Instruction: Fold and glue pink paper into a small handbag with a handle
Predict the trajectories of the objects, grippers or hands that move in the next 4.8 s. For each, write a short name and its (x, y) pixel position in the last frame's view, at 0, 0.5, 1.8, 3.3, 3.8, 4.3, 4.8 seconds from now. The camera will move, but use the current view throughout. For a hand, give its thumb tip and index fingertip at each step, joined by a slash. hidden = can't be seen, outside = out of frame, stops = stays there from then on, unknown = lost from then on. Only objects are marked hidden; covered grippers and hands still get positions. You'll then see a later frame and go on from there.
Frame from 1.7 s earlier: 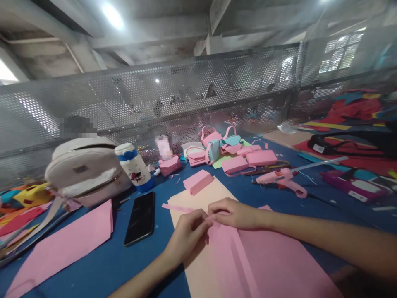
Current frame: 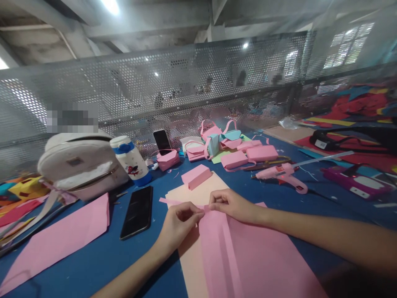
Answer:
creased pink paper sheet: (251, 255) (251, 255) (254, 251) (256, 248) stops
torn pink paper strip: hidden (201, 209) (200, 211) (195, 209) (195, 211) (198, 212) (202, 217)
left hand: (206, 212)/(203, 218) (207, 212)/(199, 221) (211, 219)/(205, 223) (211, 222)/(205, 229) (211, 225)/(204, 231) (209, 228)/(202, 232) (208, 235)/(200, 235)
right hand: (206, 209)/(215, 212) (207, 204)/(216, 208) (210, 197)/(218, 202) (212, 188)/(218, 194) stops

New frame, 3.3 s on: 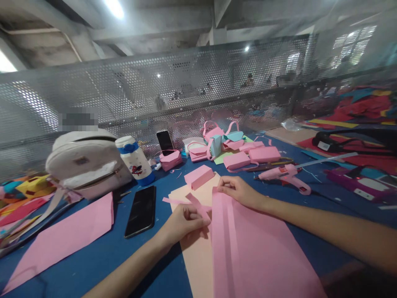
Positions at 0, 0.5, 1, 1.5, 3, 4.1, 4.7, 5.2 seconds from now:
creased pink paper sheet: (261, 247) (261, 246) (259, 246) (259, 246) (255, 245) (241, 214) stops
torn pink paper strip: (199, 208) (199, 210) (202, 211) (206, 216) (203, 227) (199, 209) (197, 212) (197, 214)
left hand: (216, 221)/(209, 228) (215, 224)/(208, 229) (213, 227)/(206, 231) (213, 233)/(204, 234) (210, 246)/(201, 244) (202, 218)/(192, 225) (202, 221)/(203, 224) (203, 226)/(201, 234)
right hand: (216, 188)/(222, 194) (217, 186)/(222, 192) (216, 186)/(223, 192) (217, 185)/(223, 191) (219, 182)/(222, 188) (212, 228)/(202, 201) stops

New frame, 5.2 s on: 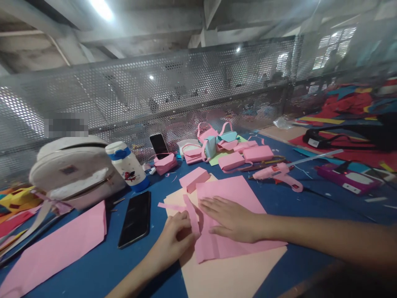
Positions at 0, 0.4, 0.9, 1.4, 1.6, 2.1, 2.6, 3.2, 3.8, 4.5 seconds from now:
creased pink paper sheet: (236, 217) (235, 216) (236, 215) (236, 216) (236, 216) (236, 216) (238, 227) (241, 226) (193, 166) (175, 165)
torn pink paper strip: (193, 219) (190, 222) (196, 222) (193, 223) (194, 225) (185, 233) (170, 221) (160, 224) (160, 224) (163, 219)
left hand: (199, 231)/(197, 240) (195, 232)/(197, 237) (196, 241)/(192, 250) (198, 243)/(198, 249) (196, 247)/(197, 250) (191, 256)/(191, 252) (181, 222)/(175, 243) (173, 222)/(167, 242) (172, 221)/(166, 241) (174, 219)/(170, 237)

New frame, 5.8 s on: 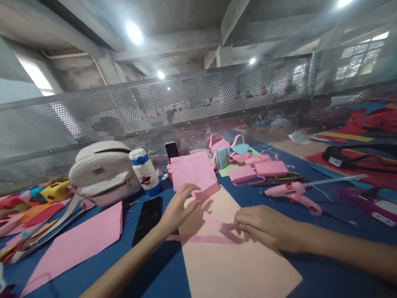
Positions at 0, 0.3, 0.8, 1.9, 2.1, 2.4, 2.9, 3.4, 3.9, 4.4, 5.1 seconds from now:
folded pink paper bag body: (207, 190) (209, 188) (204, 204) (207, 226) (208, 227) (209, 226) (213, 220) (215, 218) (212, 229) (218, 234) (227, 251)
torn pink paper strip: (221, 226) (220, 234) (224, 218) (212, 199) (211, 202) (217, 209) (208, 186) (219, 211) (220, 194) (215, 201) (207, 213)
left hand: (201, 202)/(203, 193) (206, 193)/(205, 181) (199, 195)/(202, 206) (189, 238)/(203, 212) (186, 240)/(210, 218) (194, 238)/(208, 217) (197, 198)/(200, 214) (208, 210)/(209, 205) (205, 211)/(201, 212) (206, 213)/(209, 218) (209, 208)/(210, 218)
right hand: (240, 228)/(242, 239) (246, 228)/(242, 238) (238, 219)/(249, 233) (222, 208)/(226, 214) (220, 214)/(222, 215) (223, 205)/(218, 199) (220, 244)/(208, 199) (223, 205)/(211, 212) (219, 253)/(214, 196) (225, 206)/(213, 201) (219, 221)/(207, 221)

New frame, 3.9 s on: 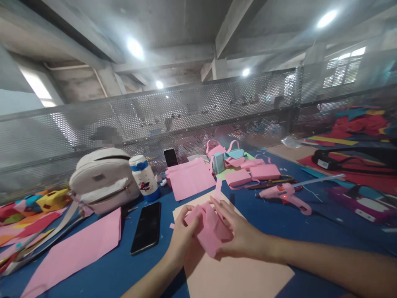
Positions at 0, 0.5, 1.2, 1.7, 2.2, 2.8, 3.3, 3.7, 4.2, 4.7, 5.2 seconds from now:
folded pink paper bag body: (210, 231) (215, 235) (224, 250) (225, 246) (211, 231) (215, 231) (214, 232) (216, 233) (204, 228) (206, 233) (207, 237)
torn pink paper strip: (216, 196) (212, 203) (204, 214) (208, 214) (203, 210) (208, 209) (209, 212) (208, 213) (207, 209) (214, 220) (221, 229)
left hand: (202, 211)/(199, 213) (203, 213)/(206, 219) (206, 208)/(207, 219) (218, 218)/(216, 223) (206, 211)/(205, 200) (207, 207)/(206, 198) (203, 203)/(212, 204) (208, 208)/(210, 209) (204, 205)/(205, 196) unknown
right hand: (216, 251)/(211, 198) (220, 206)/(210, 203) (215, 220)/(204, 221) (215, 216)/(208, 211) (217, 213)/(215, 215) (220, 220)/(225, 223) (217, 209)/(206, 213) (218, 207)/(208, 213) (215, 220)/(203, 221) (238, 263)/(232, 260) (242, 251)/(254, 277)

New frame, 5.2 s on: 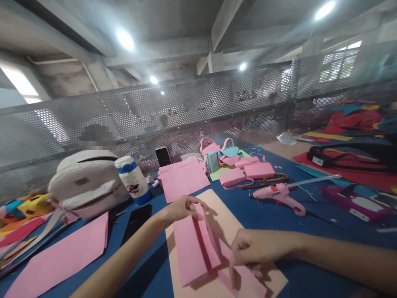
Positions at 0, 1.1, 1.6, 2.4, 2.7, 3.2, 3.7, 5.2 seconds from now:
folded pink paper bag body: (195, 246) (211, 243) (204, 231) (198, 231) (198, 231) (199, 231) (200, 233) (200, 235)
torn pink paper strip: (211, 236) (225, 260) (227, 273) (215, 276) (217, 273) (206, 288) (206, 290) (216, 286)
left hand: (205, 218)/(209, 210) (233, 285)/(227, 259) (218, 255)/(221, 254) (214, 259)/(215, 239) (213, 252)/(214, 241) (215, 244)/(214, 240) (217, 251)/(215, 243) (220, 253)/(215, 243)
right hand: (231, 263)/(242, 293) (225, 224)/(214, 234) (210, 209)/(204, 208) (208, 217)/(204, 216) (207, 212)/(203, 214) (204, 211)/(201, 212) (202, 213)/(199, 216) (202, 215)/(196, 217)

